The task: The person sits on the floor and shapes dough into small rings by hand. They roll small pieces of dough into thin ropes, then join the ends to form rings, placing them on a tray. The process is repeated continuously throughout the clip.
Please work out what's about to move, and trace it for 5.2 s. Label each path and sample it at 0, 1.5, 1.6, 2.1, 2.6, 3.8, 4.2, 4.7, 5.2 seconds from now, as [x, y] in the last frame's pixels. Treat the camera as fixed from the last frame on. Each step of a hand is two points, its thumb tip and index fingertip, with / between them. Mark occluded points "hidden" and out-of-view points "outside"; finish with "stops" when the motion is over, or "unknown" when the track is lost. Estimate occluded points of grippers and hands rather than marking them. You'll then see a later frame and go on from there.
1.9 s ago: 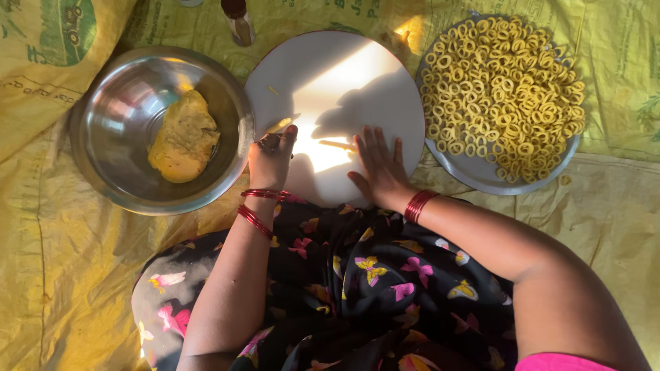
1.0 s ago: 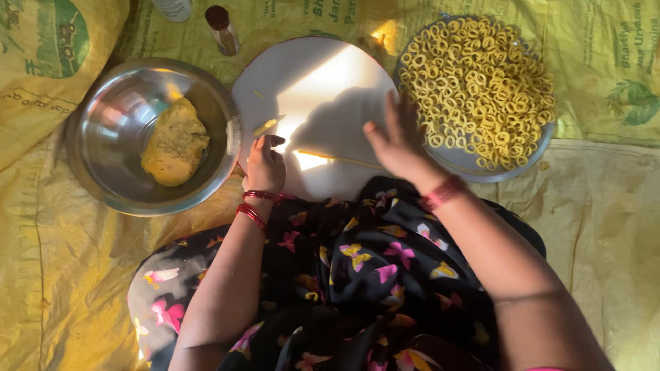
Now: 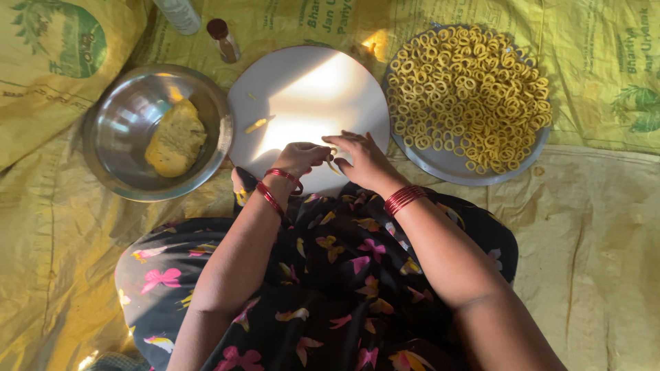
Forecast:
yellow dough strand (ring piece): [332, 160] [315, 156] [316, 155] [310, 164] [308, 168] [314, 167] [313, 170] [311, 174] [308, 161]
left hand: [329, 150]/[326, 155] [293, 157]/[296, 148] [294, 159]/[299, 150] [298, 159]/[295, 149] [302, 163]/[297, 156] [306, 163]/[300, 152] [310, 167]/[302, 150] [308, 167]/[305, 153] [299, 158]/[300, 148]
right hand: [337, 160]/[326, 139] [335, 154]/[330, 149] [336, 153]/[332, 146] [319, 156]/[318, 152] [313, 162]/[307, 156] [405, 106]/[416, 89] [325, 162]/[308, 142] [330, 169]/[316, 142] [320, 164]/[318, 166]

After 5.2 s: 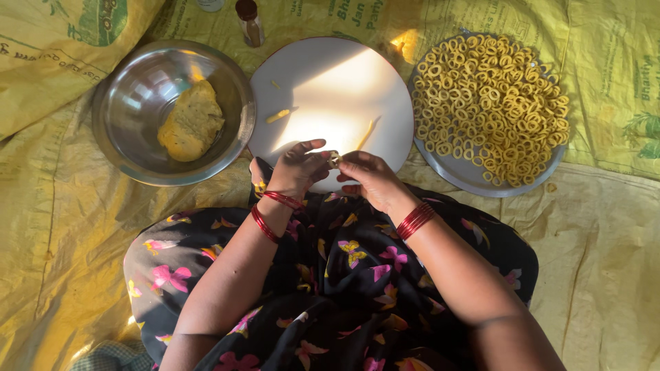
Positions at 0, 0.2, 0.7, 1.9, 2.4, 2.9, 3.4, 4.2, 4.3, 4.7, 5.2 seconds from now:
yellow dough strand (ring piece): [334, 159] [341, 159] [344, 164] [351, 159] [333, 162] [339, 159] [462, 101] [478, 134] [480, 138] [487, 153] [487, 153]
left hand: [322, 154]/[322, 144] [320, 151]/[327, 144] [337, 165]/[340, 163] [325, 154]/[336, 155] [326, 150]/[335, 157] [327, 149]/[336, 156] [328, 155]/[333, 160] [327, 155]/[333, 158] [327, 155]/[333, 158] [317, 155]/[324, 152] [313, 153]/[320, 150]
right hand: [344, 163]/[341, 164] [349, 160]/[346, 161] [349, 166]/[347, 166] [359, 150]/[353, 153] [344, 170]/[334, 148] [352, 160]/[351, 165] [471, 107]/[471, 102] [502, 149]/[505, 151] [502, 148]/[504, 151] [427, 134]/[416, 124] [372, 145]/[364, 135]

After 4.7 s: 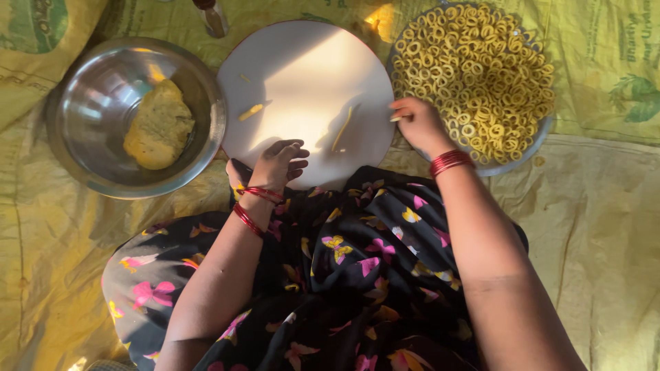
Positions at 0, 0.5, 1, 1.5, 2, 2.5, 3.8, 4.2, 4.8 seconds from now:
yellow dough strand (ring piece): [343, 128] [335, 135] [315, 147] [312, 152] [286, 153] [275, 154] [280, 153] [290, 149] [294, 147]
left hand: [294, 148]/[302, 144] [290, 147]/[297, 143] [291, 144]/[300, 141] [299, 155]/[310, 146] [290, 147]/[295, 141] [299, 147]/[306, 141] [310, 154]/[316, 150] [318, 162]/[321, 157] [303, 148]/[311, 145]
right hand: [406, 117]/[394, 107] [350, 133]/[341, 123] [332, 138]/[333, 131] [347, 147]/[345, 136] [337, 153]/[329, 148] [334, 147]/[332, 140] [329, 149]/[320, 138] [319, 153]/[320, 134] [327, 150]/[326, 149]

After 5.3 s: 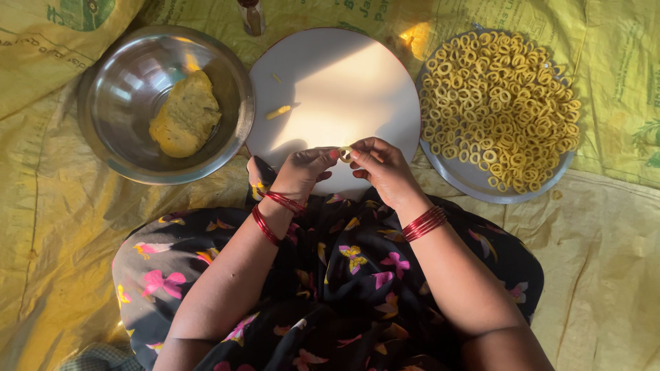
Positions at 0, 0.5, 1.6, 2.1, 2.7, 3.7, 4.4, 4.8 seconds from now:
yellow dough strand (ring piece): [345, 155] [345, 154] [336, 154] [334, 147] [323, 156] [329, 158] [482, 139] hidden
left hand: [333, 153]/[339, 153] [329, 150]/[342, 152] [316, 143]/[331, 149] [323, 146]/[337, 145] [310, 138]/[328, 140] [327, 149]/[331, 148] [273, 123]/[275, 119] [250, 110]/[251, 101]
right hand: [356, 153]/[354, 152] [355, 155]/[350, 153] [354, 153]/[347, 154] [357, 151]/[349, 152] [359, 151]/[349, 151] [339, 172]/[338, 153] [477, 137]/[479, 134] [364, 154]/[359, 150]

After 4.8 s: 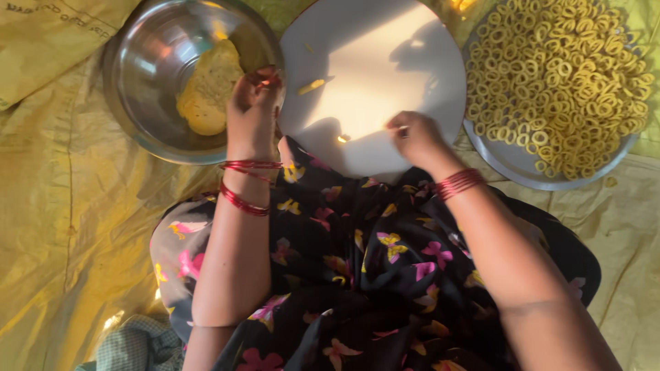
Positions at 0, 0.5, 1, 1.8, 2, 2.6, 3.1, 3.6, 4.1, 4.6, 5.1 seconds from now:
short thick piece of yellow dough: [310, 87] [310, 87] [301, 91] [337, 82] [344, 88] [395, 116] [395, 110] [395, 105] [395, 99] hidden hidden
left hand: [276, 80]/[277, 70] [269, 74]/[269, 66] [267, 76]/[272, 67] [279, 77]/[283, 74] [275, 76]/[281, 71] [291, 85]/[294, 82] [297, 86]/[300, 82] [300, 84]/[304, 82] [298, 83]/[301, 82] stops
right hand: [394, 131]/[390, 128] [370, 115]/[367, 110] [317, 95]/[308, 90] [347, 86]/[343, 85] [348, 91]/[343, 85] [410, 107]/[416, 107] [334, 109]/[354, 76] [390, 76]/[416, 45] [397, 64]/[422, 32] [311, 129]/[322, 96] [367, 89]/[384, 55]

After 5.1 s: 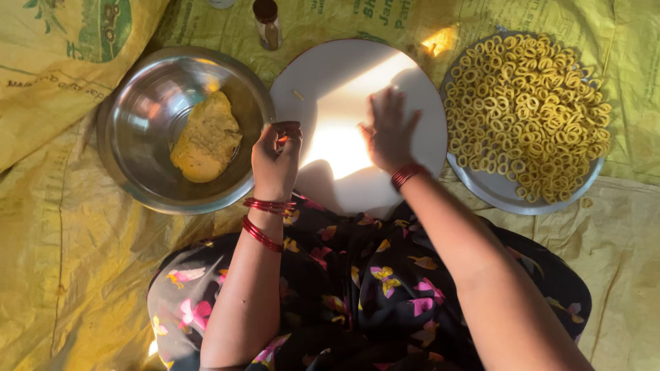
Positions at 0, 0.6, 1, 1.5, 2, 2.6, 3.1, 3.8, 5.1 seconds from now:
right hand: [360, 125]/[373, 93] [392, 111]/[407, 82] [330, 184]/[333, 151] [377, 132]/[385, 96] [382, 128]/[394, 95] [342, 188]/[346, 155] [400, 98]/[417, 75] [384, 89]/[401, 60] [372, 135]/[385, 101]

